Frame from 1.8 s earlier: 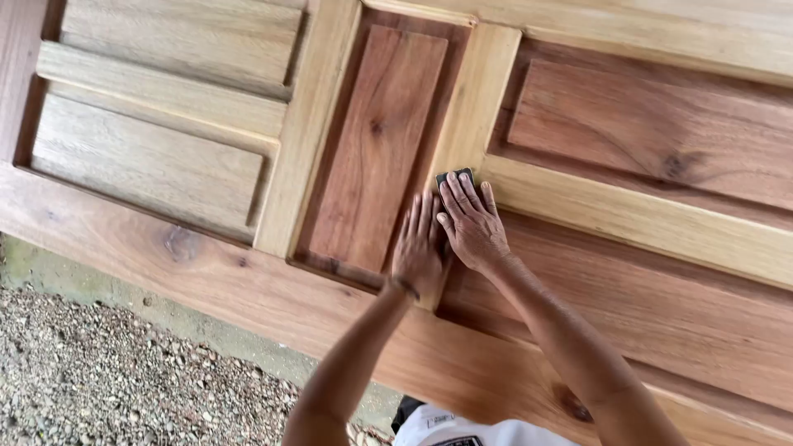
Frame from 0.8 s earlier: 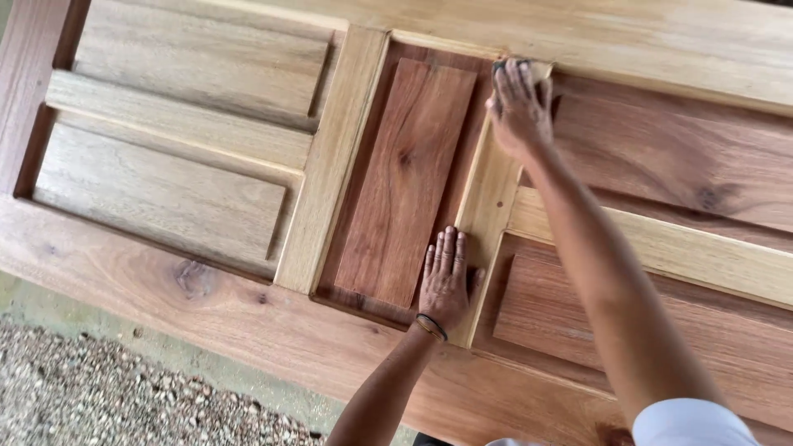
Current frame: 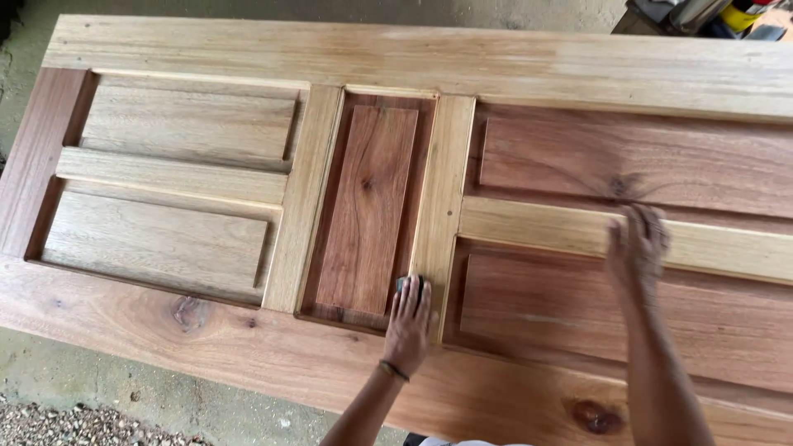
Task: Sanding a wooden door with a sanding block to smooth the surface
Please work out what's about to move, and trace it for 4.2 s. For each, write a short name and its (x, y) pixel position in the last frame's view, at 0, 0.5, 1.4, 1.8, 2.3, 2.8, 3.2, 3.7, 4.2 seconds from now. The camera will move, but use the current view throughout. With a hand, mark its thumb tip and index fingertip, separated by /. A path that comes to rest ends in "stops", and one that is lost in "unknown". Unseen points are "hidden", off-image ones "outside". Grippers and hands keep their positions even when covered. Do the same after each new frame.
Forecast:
small dark sanding block: (410, 287) (441, 166) (421, 259) (404, 254) (407, 211) (403, 224) (402, 179) (384, 229) (390, 122)
left hand: (435, 312)/(428, 283) (468, 187)/(457, 161) (453, 280)/(440, 250) (432, 267)/(416, 241) (436, 221)/(423, 196) (434, 236)/(423, 208) (427, 194)/(415, 169) (405, 252)/(397, 225) (411, 134)/(404, 113)
right hand: (614, 223)/(624, 207) (643, 232)/(663, 213) (646, 235)/(661, 219) (644, 233)/(657, 218) (639, 231)/(655, 217) stops

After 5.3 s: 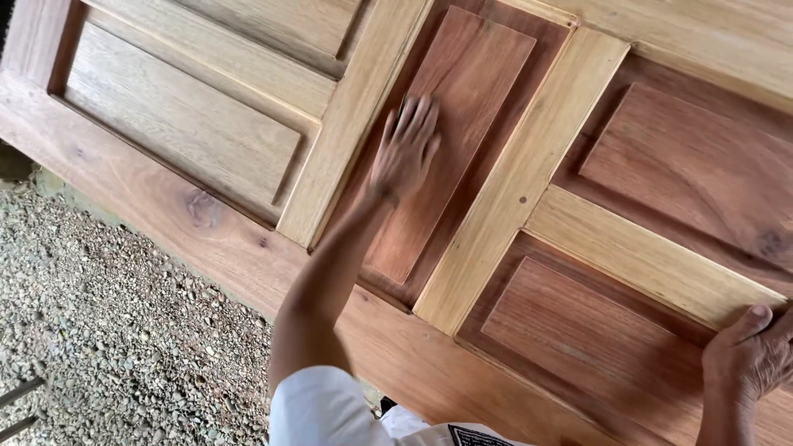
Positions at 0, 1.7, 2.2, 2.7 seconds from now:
small dark sanding block: (413, 110) (356, 287) (388, 270) (426, 183)
left hand: (437, 139)/(435, 103) (376, 313)/(376, 285) (408, 296)/(409, 270) (441, 213)/(445, 183)

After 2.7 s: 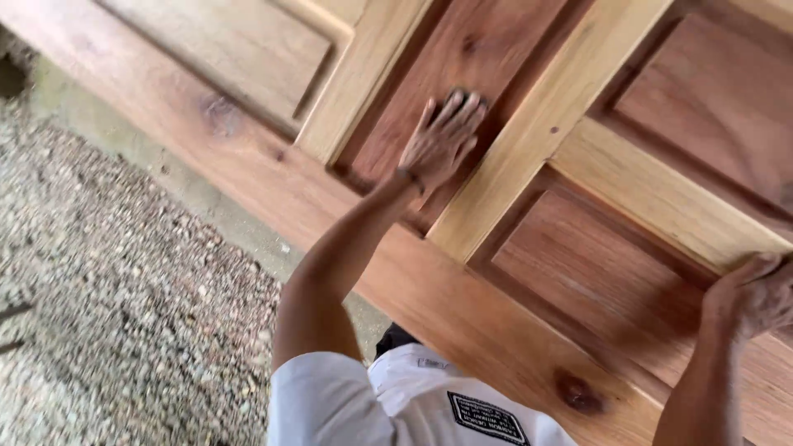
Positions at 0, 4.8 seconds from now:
small dark sanding block: (463, 105) (267, 174)
left hand: (475, 139)/(484, 107) (287, 196)/(283, 172)
right hand: (774, 256)/(782, 260) (572, 309)/(602, 297)

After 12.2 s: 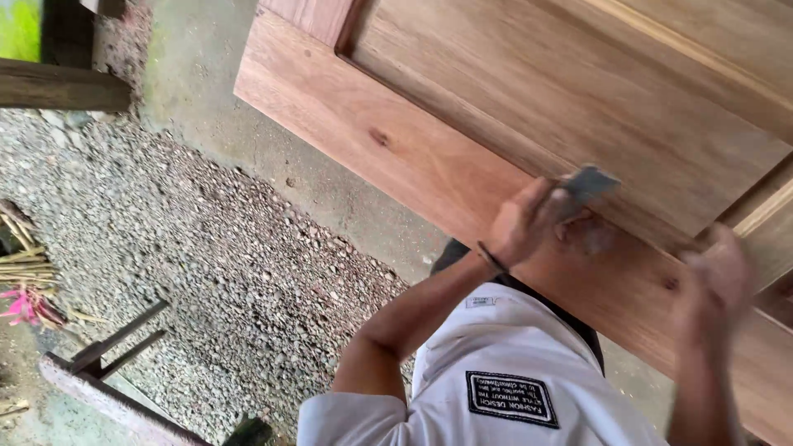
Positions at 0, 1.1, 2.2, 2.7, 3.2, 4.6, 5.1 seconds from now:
small dark sanding block: (585, 188) (461, 121) (398, 88) (665, 243) (663, 241) (482, 152) (454, 130)
left hand: (564, 201)/(568, 188) (341, 105)/(321, 89) (338, 99)/(319, 89) (344, 104)/(329, 94) (487, 161)/(483, 129) (325, 64)/(302, 37) (330, 63)/(310, 35)
right hand: (697, 265)/(722, 238) (460, 121)/(468, 124) (410, 94)/(418, 96) (657, 243)/(657, 233) (657, 239)/(656, 239) (482, 162)/(480, 136) (456, 144)/(455, 125)

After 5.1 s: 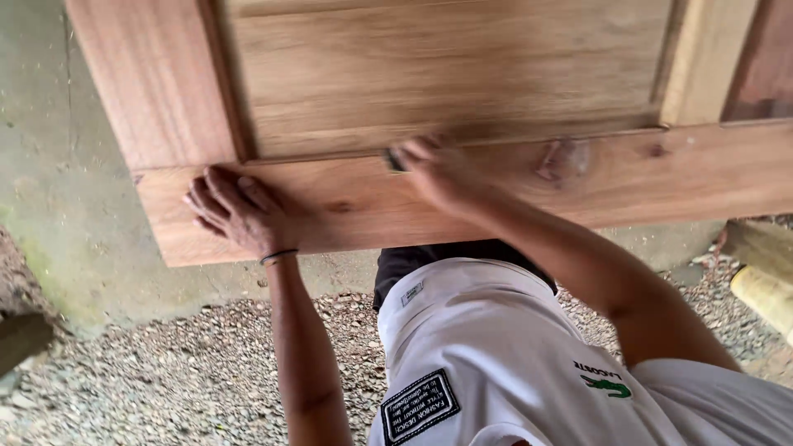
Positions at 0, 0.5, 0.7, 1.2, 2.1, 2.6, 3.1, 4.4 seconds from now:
small dark sanding block: (398, 159) (714, 133) (731, 116) (703, 115) outside (284, 16) outside (161, 171)
left hand: (245, 182)/(206, 172) (387, 153)/(344, 134) (467, 134)/(426, 105) (584, 24)/outside (281, 50)/(248, 33) (186, 93)/(132, 67) (143, 73)/(67, 63) (115, 169)/(135, 148)
right hand: (408, 169)/(397, 154) (705, 141)/(718, 117) (689, 119)/(711, 89) (670, 127)/(680, 96) (668, 3)/outside (245, 25)/(242, 28) outside (172, 184)/(131, 162)

